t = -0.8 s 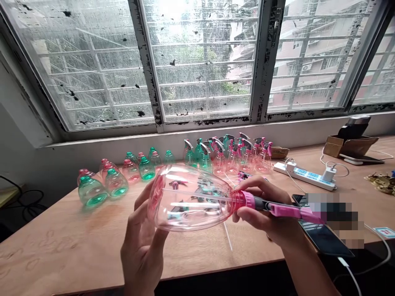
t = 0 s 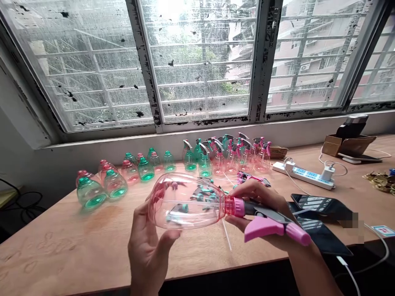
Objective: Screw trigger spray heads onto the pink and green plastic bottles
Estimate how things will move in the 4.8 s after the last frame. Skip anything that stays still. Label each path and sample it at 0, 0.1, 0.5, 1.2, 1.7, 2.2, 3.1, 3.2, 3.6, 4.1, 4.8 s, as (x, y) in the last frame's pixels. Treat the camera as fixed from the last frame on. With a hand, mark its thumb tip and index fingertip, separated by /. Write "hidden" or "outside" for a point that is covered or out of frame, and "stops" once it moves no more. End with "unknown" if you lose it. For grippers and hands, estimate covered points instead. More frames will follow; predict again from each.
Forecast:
clear pink plastic bottle: (187, 201) (188, 198) (189, 197) (193, 198) (198, 196) stops
pink and grey trigger spray head: (268, 219) (269, 213) (267, 212) (277, 209) (282, 211) (287, 214) (285, 217) (280, 217) (281, 215) (284, 212) (278, 210)
left hand: (181, 222)/(162, 192) (180, 216)/(163, 191) (179, 217)/(162, 194) (181, 219)/(167, 197) (181, 212)/(174, 195) (182, 224)/(172, 198) (178, 222)/(169, 190) (176, 216)/(170, 189) (186, 225)/(168, 191) (186, 220)/(171, 192) (177, 217)/(169, 200)
right hand: (225, 221)/(233, 203) (227, 216)/(234, 203) (228, 217)/(234, 201) (231, 217)/(239, 200) (233, 213)/(242, 196) (235, 211)/(243, 197) (233, 214)/(242, 199) (231, 212)/(239, 200) (231, 217)/(240, 198) (232, 214)/(243, 196) (232, 212)/(240, 197)

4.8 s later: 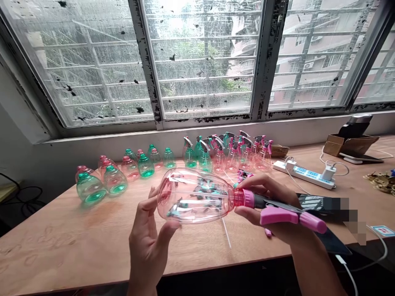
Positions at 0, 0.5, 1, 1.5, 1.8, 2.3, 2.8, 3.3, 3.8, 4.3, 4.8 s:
clear pink plastic bottle: (196, 196) (194, 195) (195, 195) (193, 195) (194, 195) (192, 194) (191, 190) (189, 190) (190, 189) (189, 190) (187, 192)
pink and grey trigger spray head: (279, 208) (271, 207) (276, 208) (272, 208) (277, 208) (274, 212) (264, 205) (262, 205) (264, 204) (263, 205) (263, 215)
left hand: (176, 213)/(168, 197) (179, 209)/(171, 192) (172, 211)/(170, 190) (172, 211)/(167, 192) (180, 219)/(165, 192) (187, 216)/(165, 185) (185, 211)/(168, 184) (187, 211)/(164, 184) (187, 212)/(166, 182) (186, 211)/(165, 184) (183, 211)/(162, 184)
right hand: (232, 209)/(240, 194) (231, 211)/(237, 195) (231, 208)/(239, 195) (229, 209)/(237, 196) (230, 207)/(238, 194) (229, 210)/(237, 196) (226, 210)/(232, 192) (224, 211)/(230, 194) (226, 211)/(232, 194) (225, 213)/(232, 193) (224, 220)/(230, 197)

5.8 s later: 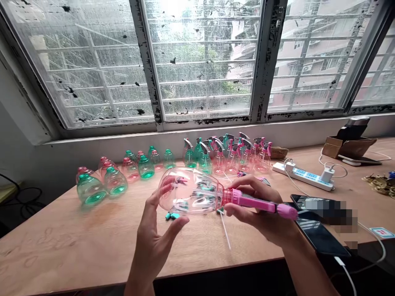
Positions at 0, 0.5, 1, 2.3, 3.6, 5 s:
clear pink plastic bottle: (190, 191) (190, 193) (190, 191) (190, 191) (189, 200) (179, 157)
pink and grey trigger spray head: (258, 203) (258, 204) (260, 205) (262, 204) (247, 188) (195, 135)
left hand: (182, 209)/(170, 186) (182, 208)/(171, 188) (183, 211)/(167, 187) (186, 211)/(165, 186) (179, 219)/(162, 200) (161, 200)/(152, 179)
right hand: (223, 210)/(231, 194) (222, 211)/(230, 193) (225, 213)/(232, 192) (222, 212)/(230, 193) (225, 197)/(225, 199) (189, 141)/(197, 148)

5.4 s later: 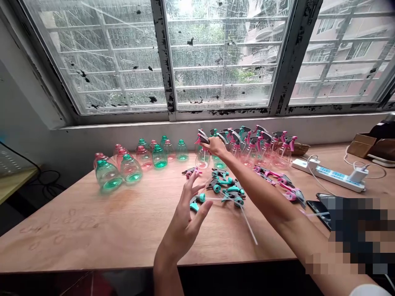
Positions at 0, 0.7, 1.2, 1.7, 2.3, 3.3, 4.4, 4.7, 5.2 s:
clear pink plastic bottle: (203, 156) (212, 155) stops
clear green plastic bottle: (131, 169) (131, 169) (140, 172) (168, 203) (182, 167) (236, 206) (214, 180) stops
teal and grey trigger spray head: hidden hidden hidden hidden hidden (334, 159) (293, 197) (297, 197) (299, 195)
left hand: (209, 200)/(197, 171) (117, 171)/(113, 168) (142, 157)/(141, 156) (179, 209)/(164, 188) (206, 184)/(178, 141) (254, 229)/(241, 185) (222, 190)/(198, 166) (234, 209)/(194, 169) (224, 217)/(195, 173)
right hand: (203, 146)/(205, 143) (218, 164)/(218, 160) (215, 166)/(215, 162) (217, 184)/(214, 178) (200, 182)/(199, 176) (312, 166)/(327, 145) (260, 201)/(269, 186) (262, 205)/(268, 191) (270, 205)/(270, 190)

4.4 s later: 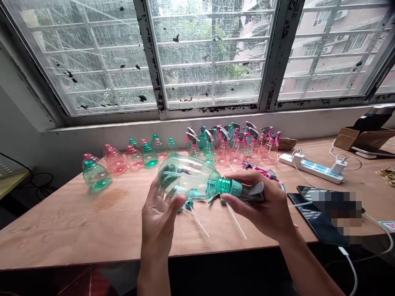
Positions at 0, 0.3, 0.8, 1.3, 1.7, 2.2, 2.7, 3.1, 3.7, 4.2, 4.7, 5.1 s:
clear green plastic bottle: (187, 178) (184, 178) (186, 179) (184, 186) (185, 188) (185, 195) (184, 190) (185, 192) (185, 192) (184, 190) (185, 190) (184, 195)
left hand: (185, 188)/(170, 165) (189, 205)/(156, 169) (175, 212)/(157, 173) (185, 203)/(160, 169) (186, 205)/(158, 167) (189, 211)/(155, 167) (186, 205)/(146, 168) (185, 203)/(158, 169) (197, 208)/(161, 166) (195, 209)/(155, 165) (194, 211)/(172, 173) (194, 212)/(154, 166)
right hand: (221, 197)/(226, 183) (221, 200)/(227, 187) (226, 200)/(230, 186) (221, 202)/(226, 186) (219, 199)/(224, 185) (220, 203)/(222, 192) (219, 200)/(221, 190) stops

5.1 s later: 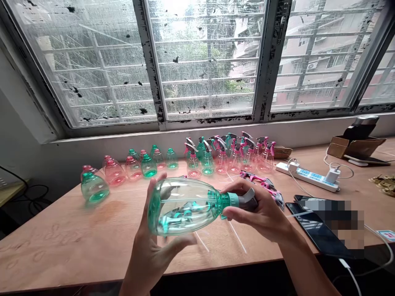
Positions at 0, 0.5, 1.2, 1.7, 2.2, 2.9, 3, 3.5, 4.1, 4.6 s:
clear green plastic bottle: (184, 206) (182, 215) (187, 205) (186, 206) (186, 211) (186, 206) stops
left hand: (193, 224)/(155, 178) (193, 239)/(162, 181) (182, 220)/(147, 183) (189, 218)/(154, 179) (195, 227)/(158, 179) (186, 220)/(150, 181) (188, 221)/(148, 182) (195, 224)/(156, 178) (199, 226)/(172, 181) (189, 218)/(153, 178)
right hand: (219, 215)/(221, 201) (220, 220)/(222, 204) (225, 207)/(224, 199) (223, 211)/(223, 200) (224, 213)/(226, 198) (225, 210)/(224, 202) stops

